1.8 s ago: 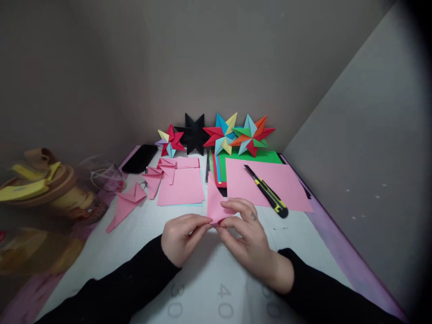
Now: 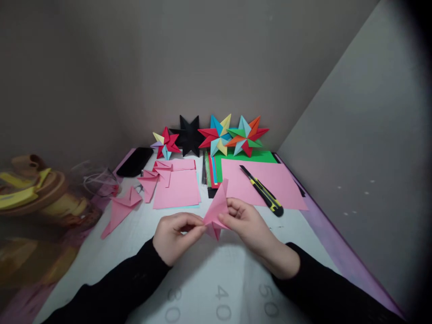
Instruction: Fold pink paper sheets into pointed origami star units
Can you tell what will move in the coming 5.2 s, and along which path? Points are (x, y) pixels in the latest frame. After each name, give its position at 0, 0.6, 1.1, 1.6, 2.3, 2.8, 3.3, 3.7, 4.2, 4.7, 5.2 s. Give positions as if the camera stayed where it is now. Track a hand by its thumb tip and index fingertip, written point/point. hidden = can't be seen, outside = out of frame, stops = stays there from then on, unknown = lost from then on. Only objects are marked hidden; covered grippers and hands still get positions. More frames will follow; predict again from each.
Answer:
pointed pink origami star unit: (217, 213) (215, 214) (216, 220) (215, 219) (223, 224) (216, 219) (198, 201) (219, 227) (218, 231) stops
left hand: (204, 227)/(204, 229) (202, 220)/(197, 219) (207, 223)/(207, 227) (206, 222)/(203, 231) (206, 229)/(207, 237) (208, 227)/(205, 237) (191, 206)/(188, 217) (207, 225)/(205, 237) (205, 225)/(208, 229) (208, 229)/(213, 232) (209, 229)/(212, 233)
right hand: (218, 215)/(215, 207) (212, 226)/(214, 202) (212, 222)/(212, 209) (212, 224)/(210, 206) (220, 215)/(230, 200) (209, 225)/(218, 206) (221, 210)/(230, 195) (212, 223)/(213, 230) (214, 225)/(214, 232) (216, 226)/(220, 233) (214, 226)/(220, 233)

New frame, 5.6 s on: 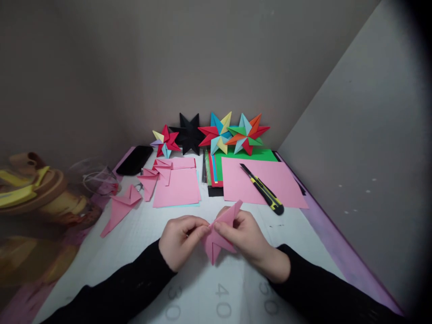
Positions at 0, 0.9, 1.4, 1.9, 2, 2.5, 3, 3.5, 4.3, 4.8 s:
pointed pink origami star unit: (220, 233) (220, 241) (218, 239) (221, 230) (222, 230) (221, 231) (210, 217) (204, 208) (206, 209) (205, 229)
left hand: (208, 227)/(210, 233) (208, 229)/(209, 239) (206, 227)/(207, 236) (203, 224)/(203, 231) (202, 223)/(202, 230) (208, 224)/(202, 237) (199, 215)/(194, 227) (194, 206)/(193, 215) (194, 207)/(194, 219) (184, 202)/(185, 199)
right hand: (214, 224)/(218, 229) (215, 222)/(224, 232) (211, 225)/(217, 233) (220, 214)/(226, 220) (221, 211)/(227, 218) (214, 220)/(216, 224) (208, 226)/(210, 230) (207, 223)/(208, 219) (213, 213)/(219, 224) (214, 227)/(214, 228)

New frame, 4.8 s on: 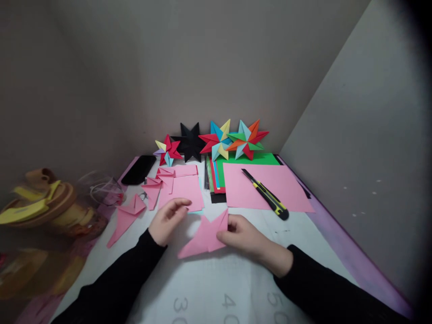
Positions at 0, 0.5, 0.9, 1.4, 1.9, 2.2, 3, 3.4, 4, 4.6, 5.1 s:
pointed pink origami star unit: (208, 237) (212, 258) (208, 259) (167, 238) (133, 237) (135, 233) stops
left hand: (187, 210)/(188, 207) (207, 228)/(202, 231) (184, 204)/(187, 216) (135, 227)/(142, 232) (159, 249)/(160, 254) (152, 241)/(165, 235) (173, 220)/(181, 214) (172, 221)/(183, 213) (173, 221)/(183, 214) (170, 220)/(183, 212) (167, 224)/(182, 211)
right hand: (217, 234)/(217, 236) (212, 235)/(218, 239) (214, 238)/(224, 245) (181, 223)/(185, 219) (158, 230)/(151, 234) (192, 215)/(185, 205) (198, 209)/(193, 206) (199, 205)/(193, 207) (199, 205)/(194, 208) (199, 204)/(194, 208) (206, 198)/(202, 196)

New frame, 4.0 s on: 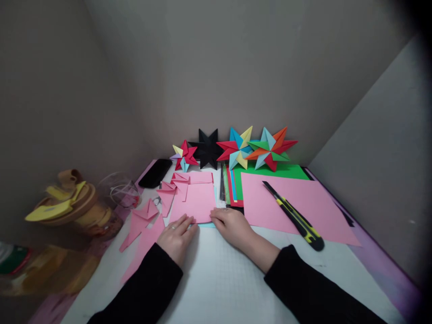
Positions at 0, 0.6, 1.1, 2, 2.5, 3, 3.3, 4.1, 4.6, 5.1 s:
square pink paper sheet: (194, 203) (194, 203) (194, 201) (193, 201) (194, 209) (209, 260) (226, 274) (243, 253) (242, 259) (244, 259)
left hand: (185, 231)/(196, 225) (183, 230)/(196, 222) (179, 233)/(195, 221) (177, 234)/(195, 221) (190, 234)/(201, 229) (184, 230)/(202, 224) (207, 250)/(206, 230) (214, 257)/(212, 236) (215, 250)/(208, 263) (217, 252)/(211, 249)
right hand: (214, 217)/(208, 220) (214, 217)/(208, 220) (222, 211)/(218, 208) (218, 217)/(210, 217) (216, 218)/(208, 218) (269, 290)/(258, 288) (273, 292)/(259, 280) (267, 247)/(279, 261) (267, 254)/(277, 268) (266, 255)/(277, 269)

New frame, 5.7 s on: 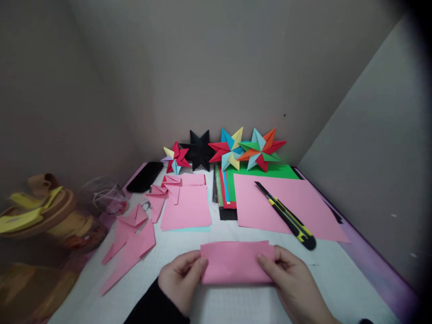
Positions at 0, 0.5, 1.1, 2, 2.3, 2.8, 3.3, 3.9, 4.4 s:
square pink paper sheet: (237, 263) (234, 260) (233, 261) (219, 266) (208, 263) (212, 262) (209, 262) (214, 262) (211, 263)
left hand: (205, 258)/(206, 254) (203, 254)/(202, 256) (202, 254)/(196, 253) (187, 256)/(183, 269) (176, 260)/(176, 268) (190, 261)/(200, 254) (195, 267)/(206, 249) (202, 260)/(207, 257) (194, 289)/(198, 258)
right hand: (260, 256)/(269, 270) (264, 250)/(266, 262) (266, 250)/(276, 265) (248, 254)/(251, 256) (237, 251)/(235, 251) (240, 249)/(237, 248) (200, 308)/(205, 270) outside/(180, 298) (245, 288)/(247, 281)

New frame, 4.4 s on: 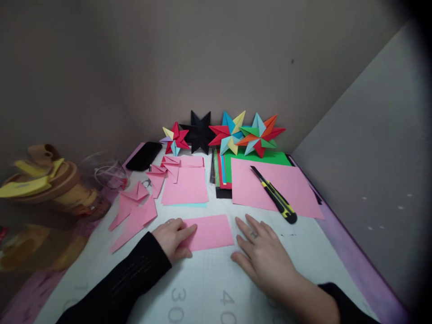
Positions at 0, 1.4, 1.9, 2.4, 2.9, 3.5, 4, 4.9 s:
square pink paper sheet: (206, 232) (216, 229) (213, 234) (220, 235) (222, 218) (220, 231) (208, 218) (207, 226)
left hand: (192, 251)/(195, 228) (183, 223)/(183, 228) (182, 228)/(186, 229) (196, 240)/(192, 245) (200, 232)/(196, 239) (215, 245)/(215, 247) (202, 234)/(193, 249) (212, 243)/(209, 254)
right hand: (234, 249)/(237, 245) (231, 225)/(233, 231) (234, 228)/(234, 230) (236, 220)/(237, 223) (221, 234)/(222, 232) (217, 243)/(216, 245) (247, 209)/(252, 219) (209, 251)/(207, 244)

